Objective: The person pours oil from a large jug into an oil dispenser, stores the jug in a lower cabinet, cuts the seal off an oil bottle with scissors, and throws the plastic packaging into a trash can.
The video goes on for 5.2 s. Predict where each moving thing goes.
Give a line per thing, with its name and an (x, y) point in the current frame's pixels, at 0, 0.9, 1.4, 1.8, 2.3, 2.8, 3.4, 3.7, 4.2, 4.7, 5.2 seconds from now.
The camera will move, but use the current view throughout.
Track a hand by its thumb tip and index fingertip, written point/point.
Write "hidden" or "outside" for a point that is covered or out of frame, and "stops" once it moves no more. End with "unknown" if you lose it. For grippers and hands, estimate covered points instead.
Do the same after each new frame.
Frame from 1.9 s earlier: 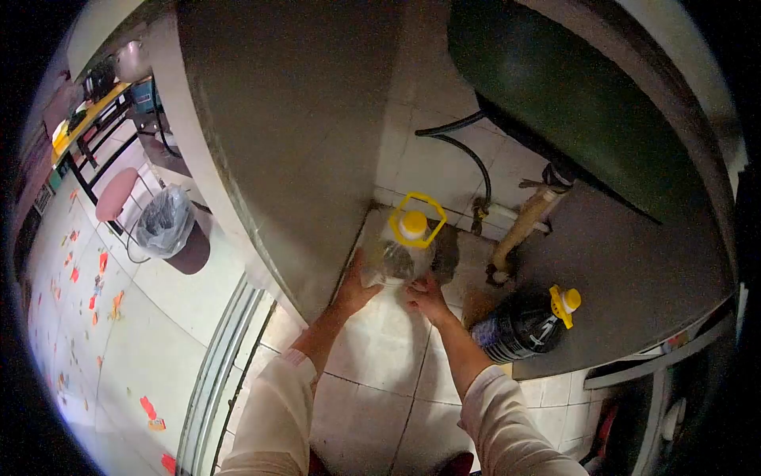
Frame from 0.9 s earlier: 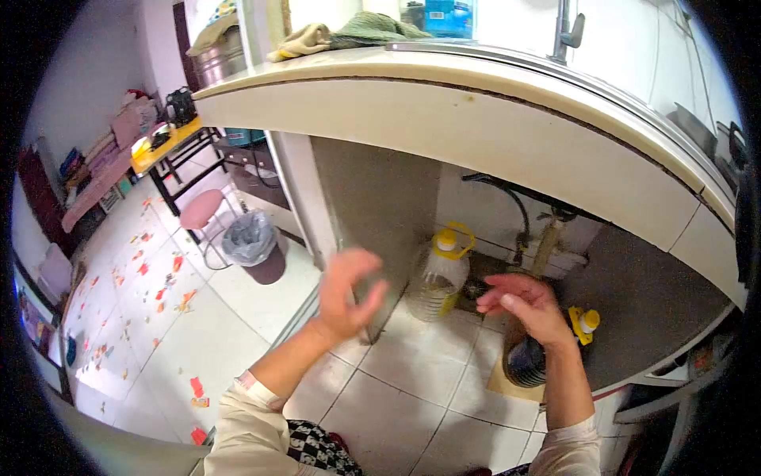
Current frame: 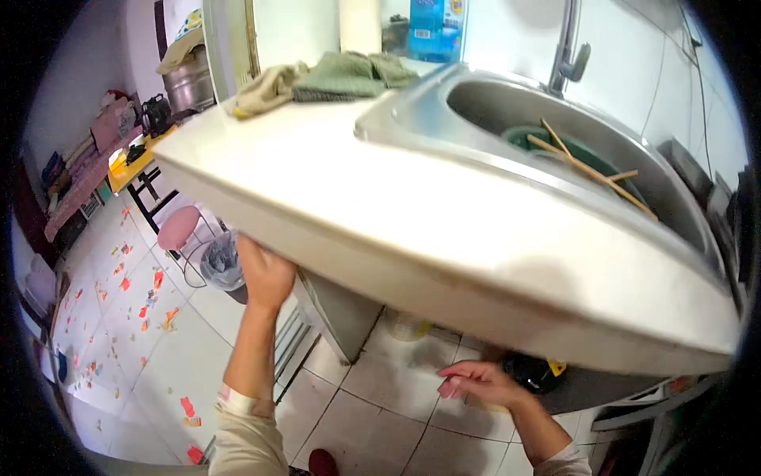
left hand: (288, 235)/(278, 215) (291, 365)/(292, 351) unknown

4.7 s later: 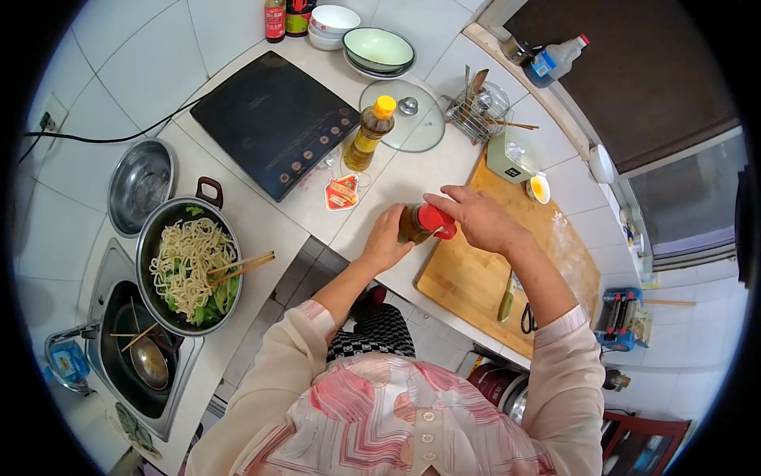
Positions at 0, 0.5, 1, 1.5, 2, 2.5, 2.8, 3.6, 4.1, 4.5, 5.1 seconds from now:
left hand: (411, 243)/(402, 203) (402, 242)/(397, 204) (399, 243)/(391, 205) (398, 241)/(395, 206) (390, 235)/(391, 204) (413, 243)/(402, 202) (407, 244)/(399, 202) (420, 249)/(411, 202) (423, 247)/(415, 210) (409, 242)/(400, 196) (400, 247)/(390, 216)
right hand: (454, 222)/(435, 193) (442, 219)/(457, 202) (471, 214)/(461, 207) (454, 213)/(462, 202) (453, 221)/(461, 215) (450, 223)/(454, 210) (453, 216)/(440, 192) (437, 232)/(445, 213) (429, 225)/(446, 216) (436, 210)/(456, 219) (454, 207)/(434, 186)

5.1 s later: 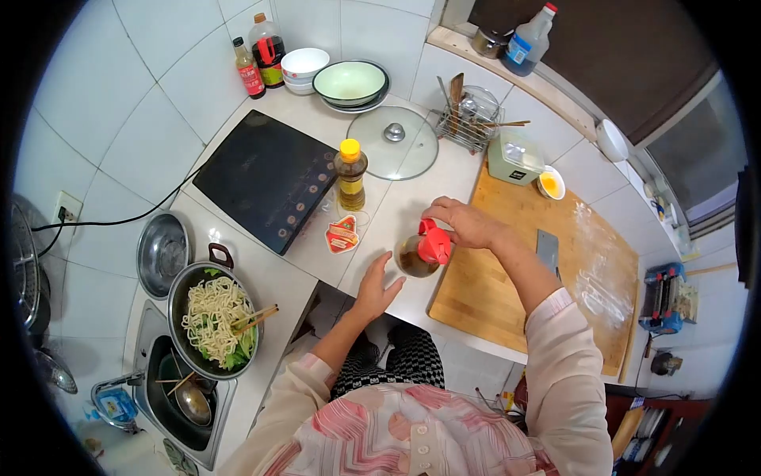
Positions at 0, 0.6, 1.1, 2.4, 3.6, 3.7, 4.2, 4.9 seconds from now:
glass oil dispenser: (417, 255) (427, 258) (459, 133) (458, 23) stops
red dispenser lid with handle: (434, 243) (450, 251) (486, 95) outside stops
small oil bottle with yellow cap: (351, 177) (351, 177) (351, 177) (351, 177) (498, 205) (527, 224) (569, 299) (549, 292)
left hand: (402, 280)/(388, 252) (371, 247)/(360, 225) (368, 238)/(358, 221) (372, 239)/(360, 221) (366, 240)/(362, 223) (371, 238)/(370, 222) (608, 268)/(612, 232) (570, 318)/(566, 276)
right hand: (448, 233)/(421, 216) (461, 265)/(458, 257) (488, 110)/(493, 125) (472, 30)/(476, 28) (512, 192)/(509, 182) (542, 211)/(534, 200) (563, 293)/(565, 265) (590, 306)/(593, 286)

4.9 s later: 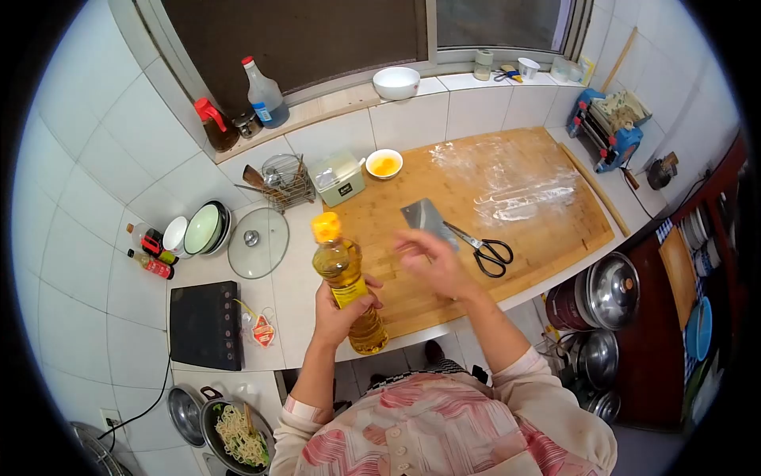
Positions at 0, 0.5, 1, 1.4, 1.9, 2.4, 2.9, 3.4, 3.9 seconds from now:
small oil bottle with yellow cap: (348, 287) (340, 278) (299, 296) (285, 296) (274, 300) (276, 296) (274, 298) (277, 295) (284, 295)
black-handled scissors: (482, 249) (477, 245) (481, 248) (357, 271) (329, 266) (323, 275) (332, 280) stops
left hand: (370, 298)/(358, 262) (337, 268)/(345, 253) (297, 289)/(297, 278) (284, 292)/(282, 279) (271, 297)/(272, 285) (282, 294)/(273, 278) (281, 297)/(268, 285) (286, 291)/(268, 285) (293, 293)/(273, 286)
right hand: (407, 263)/(401, 242) (486, 255)/(488, 243) (486, 261)/(484, 249) (391, 293)/(363, 263) (373, 285)/(336, 258) (366, 301)/(328, 271) (376, 307)/(337, 275) (370, 308)/(339, 276) (367, 308)/(338, 278)

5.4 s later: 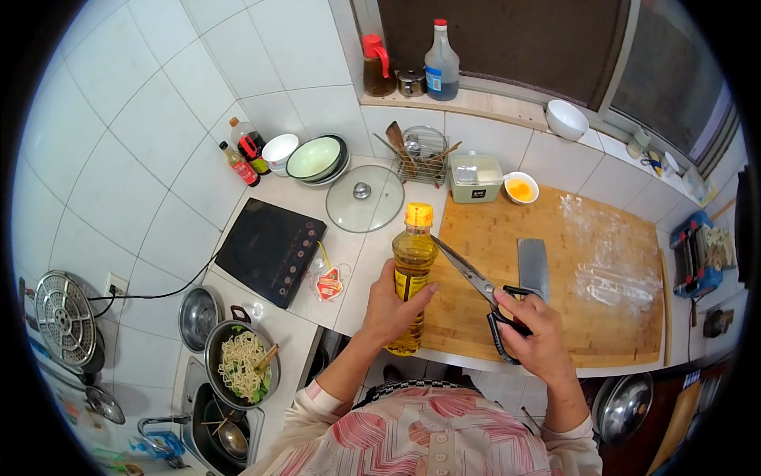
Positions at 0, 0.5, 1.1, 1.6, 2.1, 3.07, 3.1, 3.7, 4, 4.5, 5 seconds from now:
small oil bottle with yellow cap: (410, 281) (415, 280) (413, 281) (413, 286) (381, 274) (422, 333) (424, 333) (466, 362) (416, 392) (387, 400) (399, 374)
black-handled scissors: (489, 293) (486, 290) (488, 292) (477, 298) (550, 302) (565, 309) (566, 307) (568, 316) stops
left hand: (433, 285)/(413, 268) (435, 284)/(418, 265) (434, 285)/(419, 265) (432, 290)/(421, 272) (383, 261)/(393, 257) (428, 335)/(419, 320) (431, 335)/(421, 319) (484, 378)/(473, 351) (431, 408)/(416, 383) (400, 422)/(386, 401) (413, 399)/(395, 374)
right hand: (500, 328)/(499, 294) (495, 325)/(496, 291) (500, 326)/(499, 291) (488, 331)/(489, 298) (547, 321)/(557, 303) (568, 328)/(574, 314) (568, 327)/(574, 313) (465, 396)/(468, 360) (421, 431)/(421, 404) (402, 439)/(401, 416) (411, 410)/(408, 381)

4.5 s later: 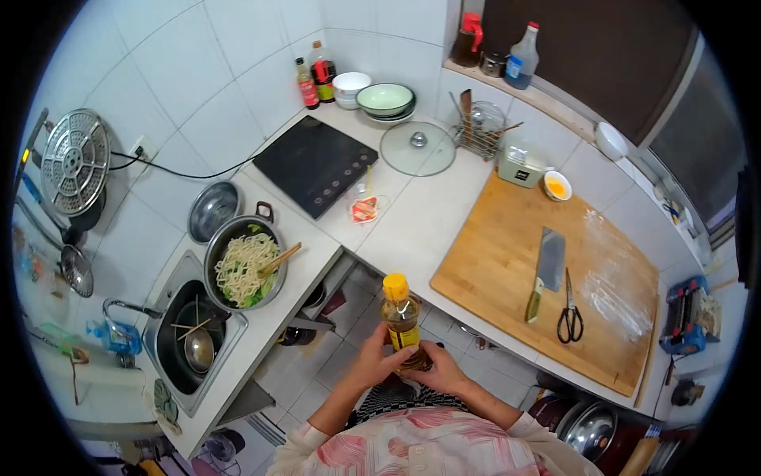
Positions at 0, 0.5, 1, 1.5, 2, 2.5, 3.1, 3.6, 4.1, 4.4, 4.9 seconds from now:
small oil bottle with yellow cap: (403, 324) (430, 292) (471, 172) (435, 63) (426, 41) (425, 44) (421, 43) (422, 46) (429, 41) (430, 40) (437, 31)
small steel lidded pot: (492, 64) (492, 64) (492, 64) (492, 64) (492, 64) (492, 64) (492, 64) (516, 85) (548, 87) (545, 81) (545, 81)
left hand: (412, 349)/(402, 325) (442, 316)/(428, 289) (490, 191)/(478, 172) (445, 69)/(435, 63) (435, 46)/(427, 42) (433, 50)/(428, 45) (429, 50)/(425, 45) (429, 52)/(425, 48) (437, 47)/(432, 43) (438, 46)/(432, 42) (444, 36)/(435, 33)
right hand: (404, 373)/(408, 349) (427, 338)/(432, 307) (480, 225)/(487, 195) (504, 115)/(504, 112) (512, 71)/(519, 79) (501, 73)/(511, 78) (493, 70)/(494, 78) (524, 98)/(522, 105) (552, 98)/(552, 103) (519, 76)/(521, 76) (474, 36)/(476, 41)

